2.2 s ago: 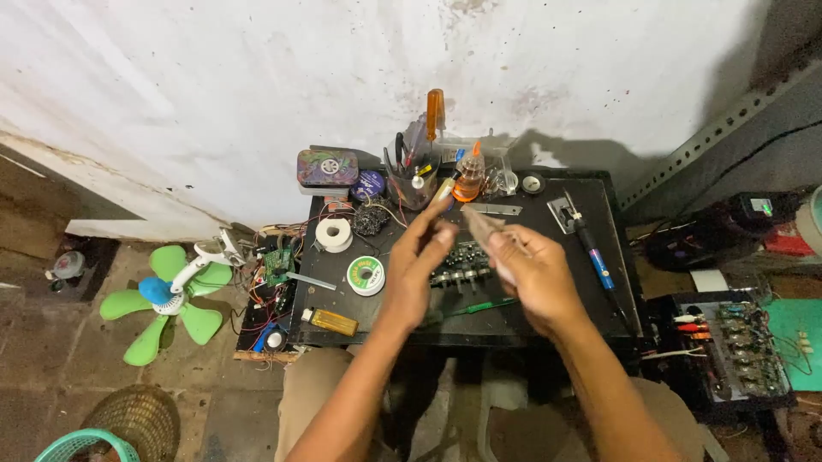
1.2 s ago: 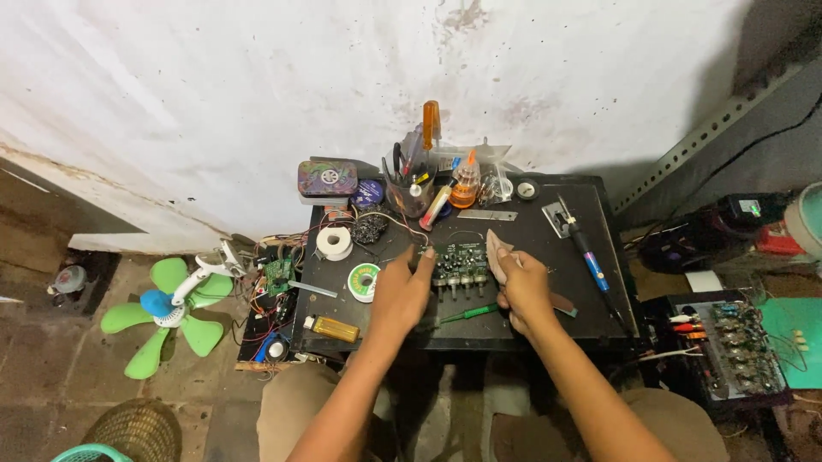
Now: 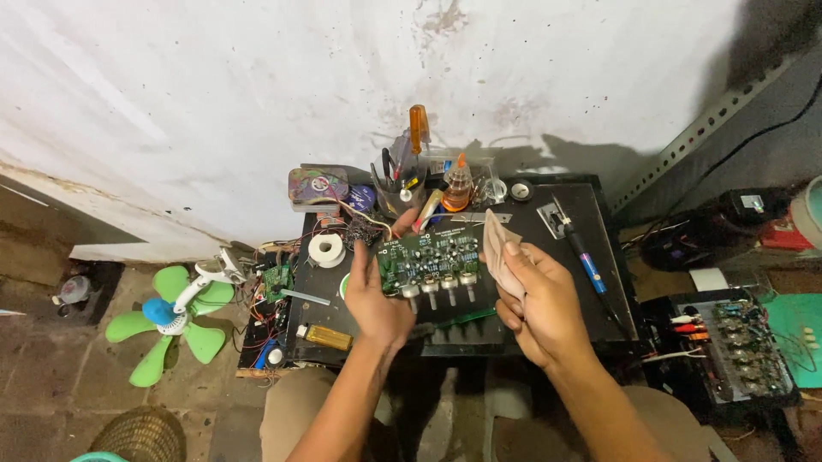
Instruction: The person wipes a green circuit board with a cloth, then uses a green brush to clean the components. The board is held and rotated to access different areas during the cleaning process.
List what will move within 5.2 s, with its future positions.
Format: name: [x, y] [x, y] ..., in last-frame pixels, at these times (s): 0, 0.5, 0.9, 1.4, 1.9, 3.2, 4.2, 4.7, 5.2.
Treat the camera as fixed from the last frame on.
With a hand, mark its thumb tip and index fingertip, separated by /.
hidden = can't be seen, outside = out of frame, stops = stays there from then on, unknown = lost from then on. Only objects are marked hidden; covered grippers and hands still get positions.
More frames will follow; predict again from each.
green circuit board with knobs and wires: [429, 261] [424, 264] [420, 267] [416, 264] [422, 261] [399, 250] [350, 250] stops
beige cloth: [501, 255] [503, 254] [498, 253] [497, 250] [454, 304] [444, 306] [403, 318] stops
left hand: [358, 237]/[413, 213] [345, 241]/[427, 233] [343, 229]/[424, 225] [346, 235]/[421, 242] [377, 238]/[439, 216] [347, 249]/[403, 202] [299, 272]/[318, 199] [302, 279]/[309, 197] [307, 281]/[319, 195]
right hand: [506, 235]/[494, 249] [507, 239]/[491, 247] [503, 236]/[487, 242] [501, 242]/[491, 241] [470, 308]/[447, 292] [455, 319]/[445, 290] [413, 337]/[405, 303] [408, 335]/[404, 302] [407, 329]/[399, 300]

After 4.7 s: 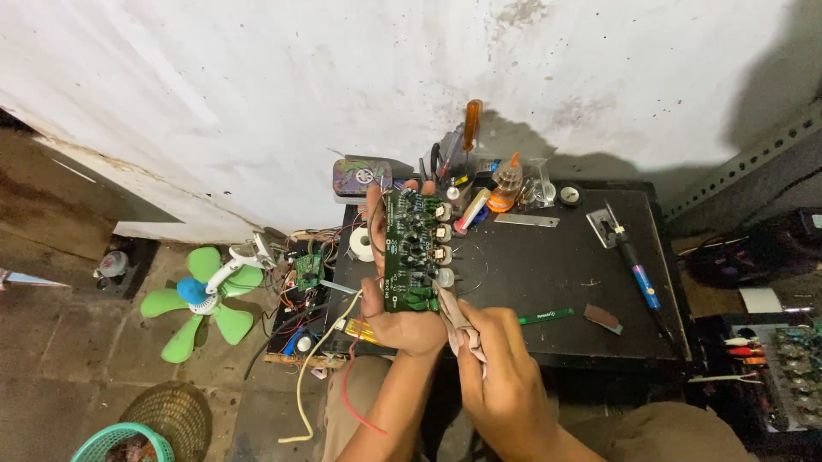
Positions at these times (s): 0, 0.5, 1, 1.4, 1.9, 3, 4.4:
green circuit board with knobs and wires: [414, 252] [417, 251] [417, 251] [414, 256] [414, 250] [413, 244] [436, 252]
beige cloth: [460, 325] [459, 321] [459, 325] [458, 321] [456, 320] [452, 322] [483, 317]
left hand: [367, 276]/[371, 191] [372, 279]/[381, 189] [375, 277]/[375, 191] [396, 291]/[361, 205] [370, 283]/[382, 237] [346, 256]/[385, 179] [353, 240]/[445, 177]
right hand: [464, 341]/[460, 306] [464, 335]/[456, 303] [466, 342]/[456, 305] [466, 341]/[459, 304] [466, 337]/[457, 299] [466, 340]/[456, 307] [488, 315]/[480, 301]

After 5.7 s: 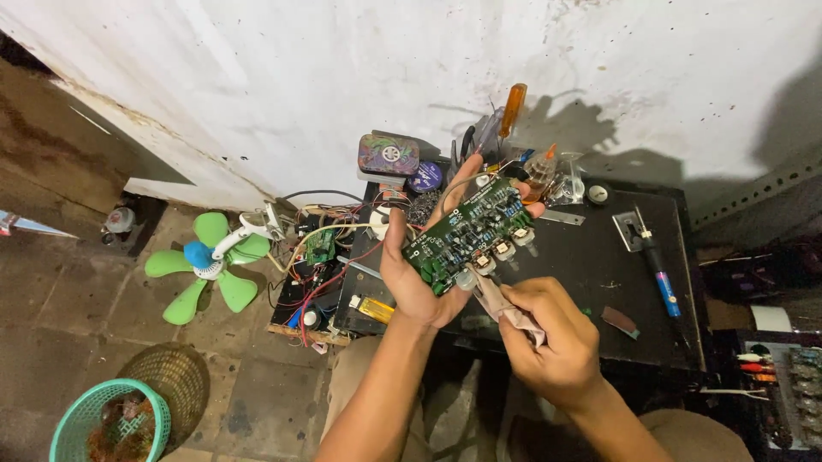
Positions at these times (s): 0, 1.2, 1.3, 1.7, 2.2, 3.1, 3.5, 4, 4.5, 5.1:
green circuit board with knobs and wires: [469, 236] [502, 251] [509, 259] [519, 268] [518, 268] [526, 273] stops
beige cloth: [505, 308] [535, 311] [535, 309] [530, 313] [529, 311] [540, 315] [539, 314] [528, 310] [526, 307] [530, 316]
left hand: [396, 209]/[481, 159] [466, 202]/[526, 183] [478, 205]/[540, 198] [502, 221]/[544, 210] [497, 224]/[536, 213] [505, 215]/[552, 218] [501, 210]/[558, 223] [505, 213]/[565, 239] [494, 208]/[561, 235] [505, 212]/[556, 234]
right hand: [508, 307]/[508, 296] [545, 320]/[542, 302] [549, 319]/[541, 299] [543, 324]/[534, 304] [543, 323]/[533, 303] [555, 324]/[539, 308] [555, 325]/[539, 306] [556, 315]/[532, 303] [549, 309]/[534, 301] [559, 320]/[540, 312]

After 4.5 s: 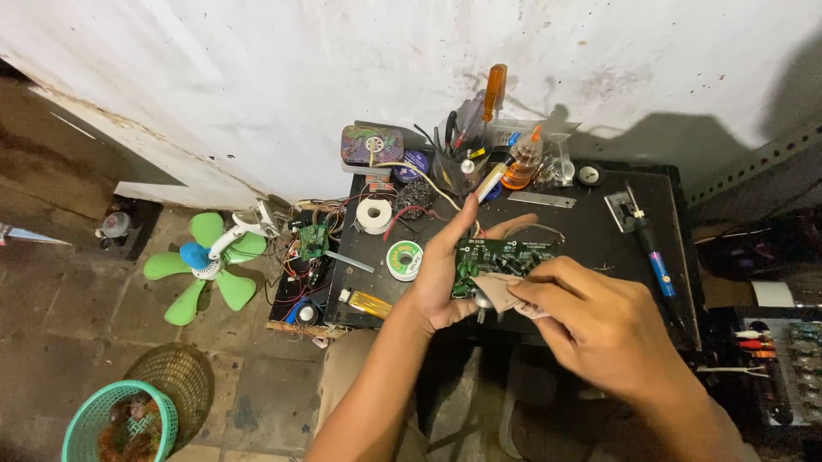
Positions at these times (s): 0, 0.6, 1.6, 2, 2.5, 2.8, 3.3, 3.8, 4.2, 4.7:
green circuit board with knobs and wires: [503, 264] [506, 266] [511, 263] [507, 265] [510, 264] [512, 264] [503, 257] [488, 247] [495, 253] [503, 254]
beige cloth: [507, 295] [511, 304] [509, 308] [529, 307] [508, 310] [511, 312] [563, 306] [592, 280] [578, 281] [558, 279]
left hand: [472, 195]/[545, 219] [484, 199]/[540, 218] [483, 209]/[522, 209] [469, 194]/[534, 208] [485, 211]/[515, 206] [484, 214]/[515, 206] [448, 196]/[529, 190] [416, 190]/[516, 175] [421, 192]/[532, 181] [434, 198]/[531, 182]
right hand: [531, 295]/[515, 288] [541, 307]/[520, 300] [532, 321]/[516, 304] [552, 317]/[538, 304] [525, 328]/[512, 307] [529, 328]/[518, 308] [565, 315]/[557, 303] [596, 288]/[592, 281] [623, 282]/[596, 283] [588, 281]/[569, 281]

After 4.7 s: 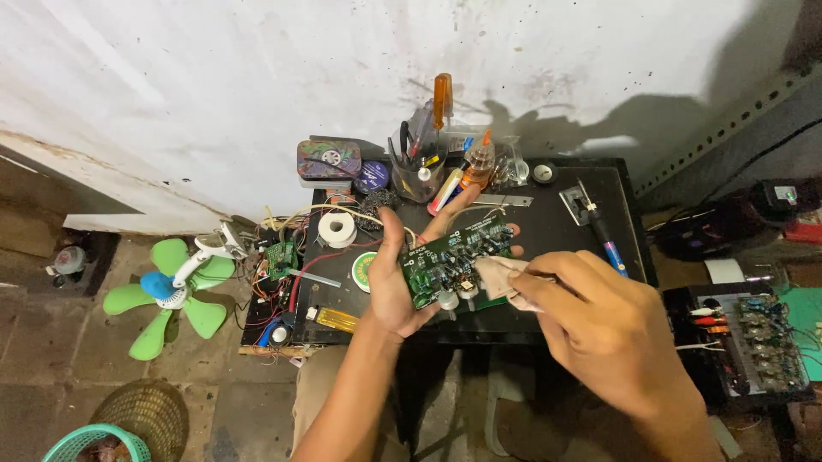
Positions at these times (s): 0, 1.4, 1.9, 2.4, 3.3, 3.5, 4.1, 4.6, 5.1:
beige cloth: [509, 280] [514, 290] [496, 288] [509, 292] [510, 292] [512, 294] [573, 273] [559, 248] [550, 248]
left hand: [383, 210]/[480, 186] [379, 211]/[482, 188] [395, 229]/[484, 186] [413, 242]/[481, 184] [418, 237]/[483, 185] [412, 234]/[480, 183] [355, 218]/[467, 177] [355, 216]/[476, 184] [364, 214]/[472, 183]
right hand: [537, 280]/[519, 281] [549, 298]/[528, 290] [518, 295]/[505, 286] [521, 294]/[508, 286] [527, 299]/[513, 289] [520, 304]/[515, 292] [589, 275]/[586, 255] [591, 243]/[577, 248] [605, 243]/[563, 249]

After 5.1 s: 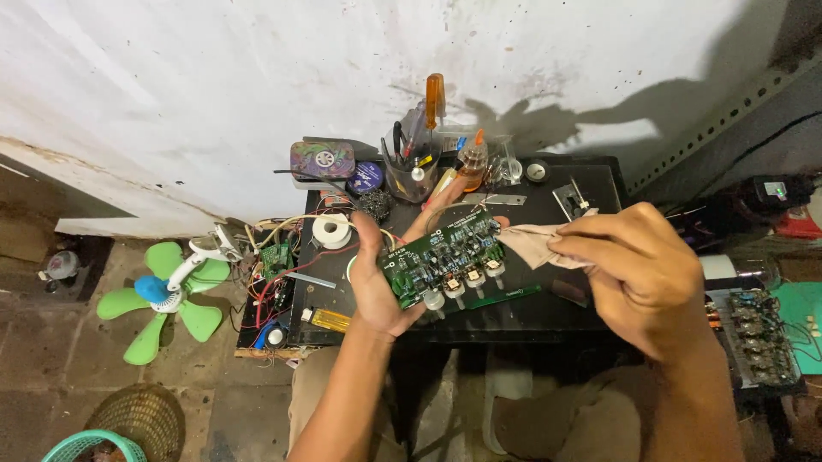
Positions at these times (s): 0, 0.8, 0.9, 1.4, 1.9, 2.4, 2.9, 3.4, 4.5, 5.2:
green circuit board with knobs and wires: [442, 261] [445, 264] [447, 263] [449, 267] [449, 266] [451, 272] [454, 272] [452, 267] [442, 258] [449, 261]
beige cloth: [542, 245] [529, 263] [534, 261] [533, 271] [539, 261] [534, 278] [542, 280] [504, 288] [532, 279] [504, 280]
left hand: [356, 214]/[464, 181] [361, 215]/[473, 185] [361, 214]/[476, 189] [365, 212]/[479, 190] [366, 213]/[478, 190] [375, 211]/[486, 196] [381, 211]/[488, 200] [378, 211]/[477, 192] [365, 204]/[466, 188] [375, 206]/[472, 191]
right hand: [596, 240]/[555, 246] [573, 256]/[547, 261] [579, 254]/[552, 260] [584, 263]/[549, 268] [583, 258]/[553, 259] [574, 271]/[550, 274] [576, 278]/[559, 279] [543, 290]/[513, 290] [590, 280]/[550, 282] [546, 281]/[517, 282]

